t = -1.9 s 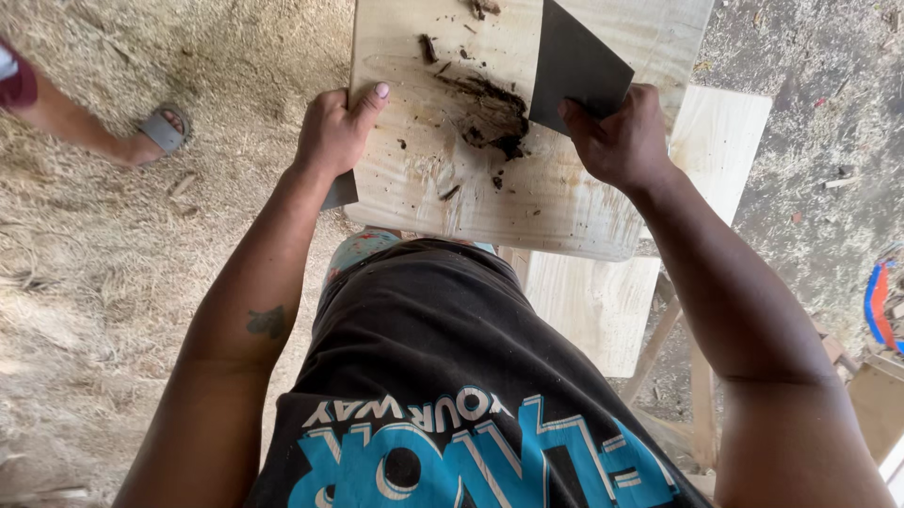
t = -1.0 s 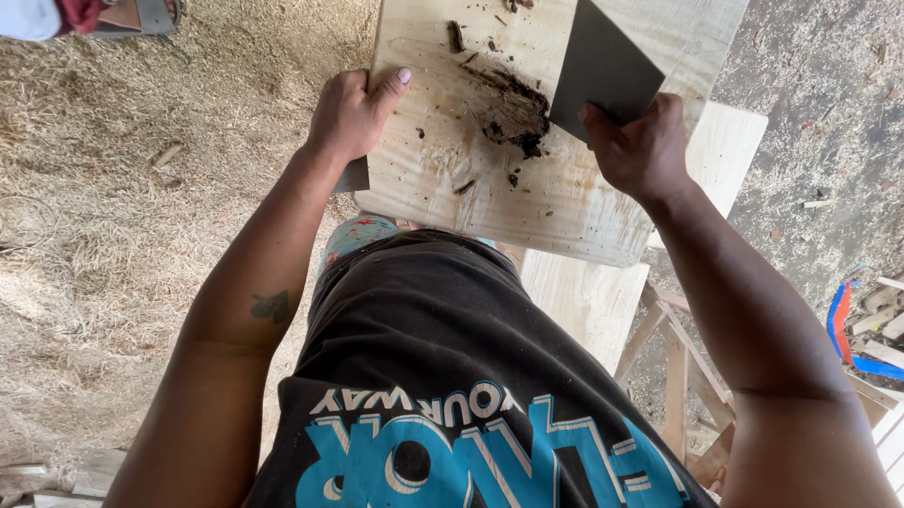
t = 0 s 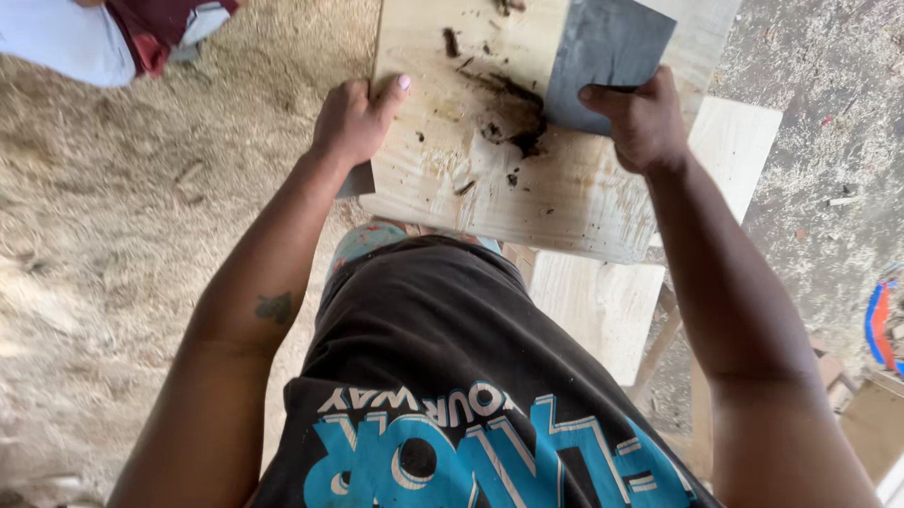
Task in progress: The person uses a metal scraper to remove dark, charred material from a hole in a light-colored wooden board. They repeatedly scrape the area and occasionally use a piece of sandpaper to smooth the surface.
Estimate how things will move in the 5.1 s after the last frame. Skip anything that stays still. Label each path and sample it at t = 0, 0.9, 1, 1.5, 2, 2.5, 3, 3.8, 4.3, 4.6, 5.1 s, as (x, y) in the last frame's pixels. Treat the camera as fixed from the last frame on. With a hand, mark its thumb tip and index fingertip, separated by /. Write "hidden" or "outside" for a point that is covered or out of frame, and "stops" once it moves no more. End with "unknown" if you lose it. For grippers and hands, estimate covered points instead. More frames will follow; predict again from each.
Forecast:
large metal scraper blade: (607, 63) (630, 102) (637, 103) (640, 132) (631, 151) (586, 185) (542, 169) (502, 172) (582, 138) (535, 170) (640, 107)
small dark gray sheet: (359, 179) (465, 79) (473, 77) (493, 76) (489, 90) (485, 92) (410, 33) (402, 74) (407, 81) (407, 81) (410, 70)
left hand: (407, 81)/(386, 115) (557, 116)/(571, 101) (575, 108)/(579, 98) (571, 114)/(577, 113) (572, 122)/(576, 115) (573, 123)/(568, 115) (514, 124)/(530, 61) (512, 119)/(517, 89) (532, 139)/(526, 74) (522, 109)/(527, 75) (526, 119)/(525, 75)
right hand: (581, 91)/(594, 114) (593, 115)/(595, 104) (602, 117)/(608, 103) (597, 143)/(603, 138) (604, 142)/(593, 138) (580, 175)/(573, 171) (555, 177)/(562, 134) (525, 162)/(531, 124) (564, 138)/(584, 114) (537, 177)/(539, 131) (605, 98)/(613, 95)

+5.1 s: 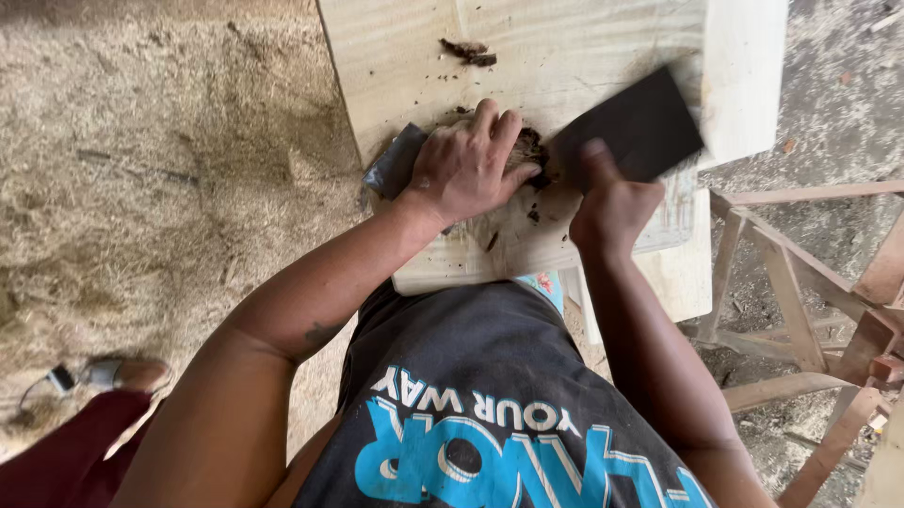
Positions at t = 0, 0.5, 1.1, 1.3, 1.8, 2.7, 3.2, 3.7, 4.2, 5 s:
large metal scraper blade: (627, 134) (607, 116) (553, 149) (514, 226) (589, 119) (537, 199) (601, 128) (582, 129) (522, 205) (534, 224)
small dark gray sheet: (400, 167) (399, 172) (396, 181) (393, 176) (424, 170) (421, 179) (430, 146) (426, 133) (416, 133) (422, 148)
left hand: (520, 166)/(504, 128) (518, 183)/(521, 125) (528, 190)/(512, 149) (511, 191)/(517, 173) (537, 150)/(538, 120) (525, 214)/(511, 195) (551, 150)/(555, 143) (544, 151)/(541, 137) (522, 168)/(519, 181) (519, 177)/(525, 175)
right hand: (590, 137)/(597, 128) (578, 146)/(580, 142) (549, 160)/(546, 146) (533, 222)/(523, 207) (568, 149)/(569, 135) (541, 192)/(534, 192) (574, 164)/(576, 148) (569, 153)/(572, 144) (545, 230)/(536, 194) (558, 227)/(549, 182)

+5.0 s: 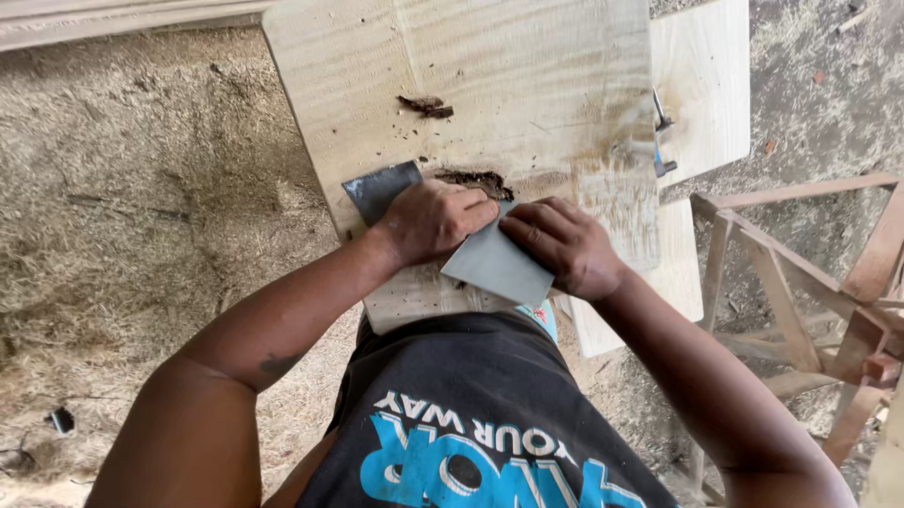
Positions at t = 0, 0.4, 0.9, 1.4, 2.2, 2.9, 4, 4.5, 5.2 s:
large metal scraper blade: (500, 260) (497, 229) (583, 176) (560, 162) (559, 172) (539, 176) (560, 197) (541, 148) (546, 132)
small dark gray sheet: (384, 195) (385, 206) (368, 229) (323, 270) (328, 262) (324, 262) (328, 260) (330, 259) (332, 268)
left hand: (483, 212)/(489, 209) (485, 212)/(492, 185) (489, 201)/(488, 191) (327, 165)/(305, 160) (327, 157)/(333, 170) (322, 156)/(331, 166) (321, 162)/(329, 178) stops
right hand: (524, 259)/(509, 219) (510, 220)/(506, 182) (555, 197)/(552, 193) (538, 200)/(537, 216) (536, 204)/(538, 219) (515, 209)/(526, 208) (529, 226)/(529, 221) (532, 190)/(541, 197) (531, 176)/(539, 185)

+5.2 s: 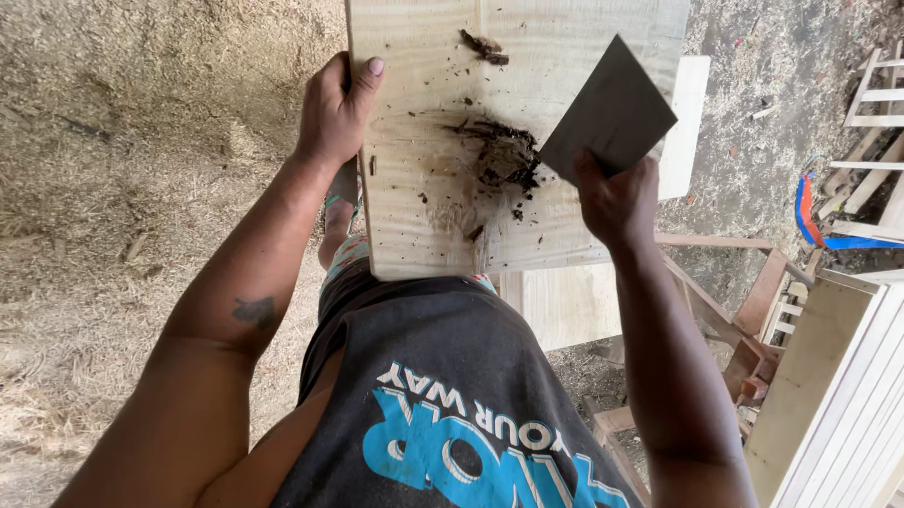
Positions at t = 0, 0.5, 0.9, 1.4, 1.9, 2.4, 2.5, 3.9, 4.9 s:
large metal scraper blade: (610, 113) (568, 138) (577, 132) (614, 116) (604, 136) (620, 121) (610, 117) (587, 195) (601, 190)
small dark gray sheet: (345, 181) (349, 173) (347, 178) (347, 176) (356, 152) (362, 144) (360, 145) (359, 141) (360, 129)
left hand: (376, 62)/(372, 83) (379, 56)/(372, 80) (378, 56)/(375, 81) (377, 55)/(375, 75) (388, 38)/(382, 63) (398, 20)/(392, 49) (399, 16)/(392, 46) (400, 8)/(390, 44) outside/(396, 37)
right hand: (582, 150)/(581, 162) (564, 166)/(562, 170) (575, 157)/(567, 159) (588, 158)/(583, 165) (580, 166)/(578, 167) (589, 152)/(587, 169) (588, 153)/(588, 165) (568, 178)/(557, 174) (587, 185)/(577, 186)

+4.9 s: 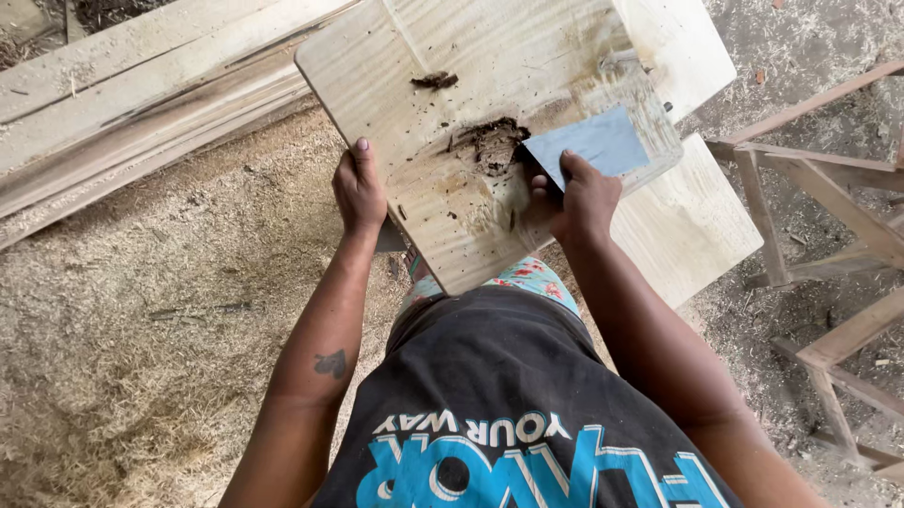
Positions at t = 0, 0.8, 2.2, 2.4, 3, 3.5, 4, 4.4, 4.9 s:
large metal scraper blade: (586, 147) (581, 126) (463, 194) (459, 164) (478, 67) (559, 44) (562, 42) (558, 45) (555, 96)
small dark gray sheet: (390, 237) (392, 240) (408, 274) (414, 273) (384, 285) (408, 205) (361, 239) (400, 226) (354, 299)
left hand: (360, 143)/(375, 165) (364, 149)/(379, 172) (362, 192)/(381, 216) (365, 191)/(385, 211) (378, 193)/(365, 204) (485, 146)/(482, 148) (401, 174)/(383, 164) (469, 168)/(458, 140) (365, 215)/(328, 211)
right hand: (571, 152)/(566, 158) (554, 148)/(552, 149) (484, 176)/(471, 166) (493, 151)/(472, 142) (494, 80)/(490, 68) (560, 80)/(561, 72) (560, 80)/(563, 71) (560, 77)/(557, 70) (559, 111)/(559, 107)

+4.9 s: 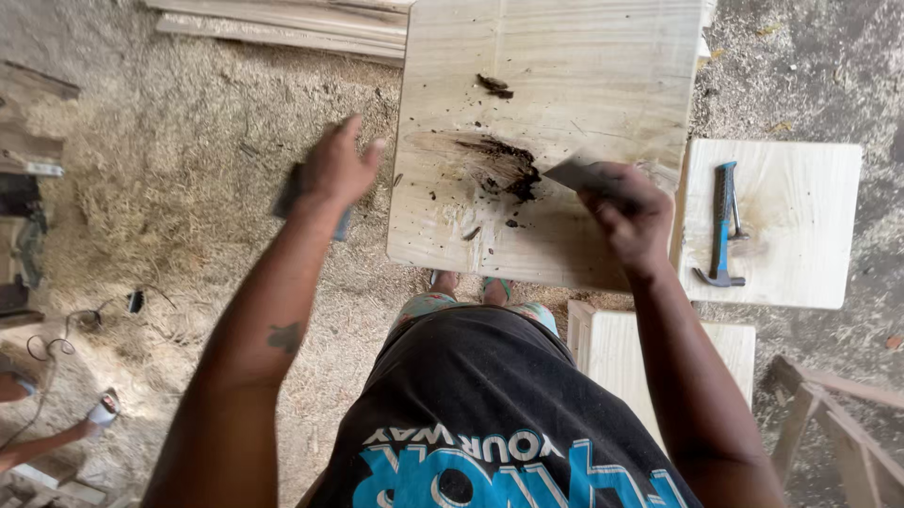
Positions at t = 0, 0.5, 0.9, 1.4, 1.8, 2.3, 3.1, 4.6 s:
large metal scraper blade: (590, 179) (534, 210) (504, 213) (496, 143) (561, 108) (493, 117) (525, 197) (619, 104)
small dark gray sheet: (308, 200) (386, 247) (395, 256) (398, 253) (399, 249) (396, 252) (388, 249) (402, 183)
left hand: (375, 146)/(351, 117) (424, 157)/(410, 169) (435, 163)/(415, 178) (429, 159)/(420, 176) (434, 158)/(421, 176) (434, 159)/(419, 175) (419, 157)/(416, 172) (493, 163)/(493, 162)
right hand: (583, 195)/(586, 191) (546, 201)/(537, 191) (522, 201)/(514, 186) (516, 150)/(513, 140) (559, 139)/(567, 143) (502, 136)/(501, 127) (527, 208)/(534, 187) (604, 129)/(611, 117)

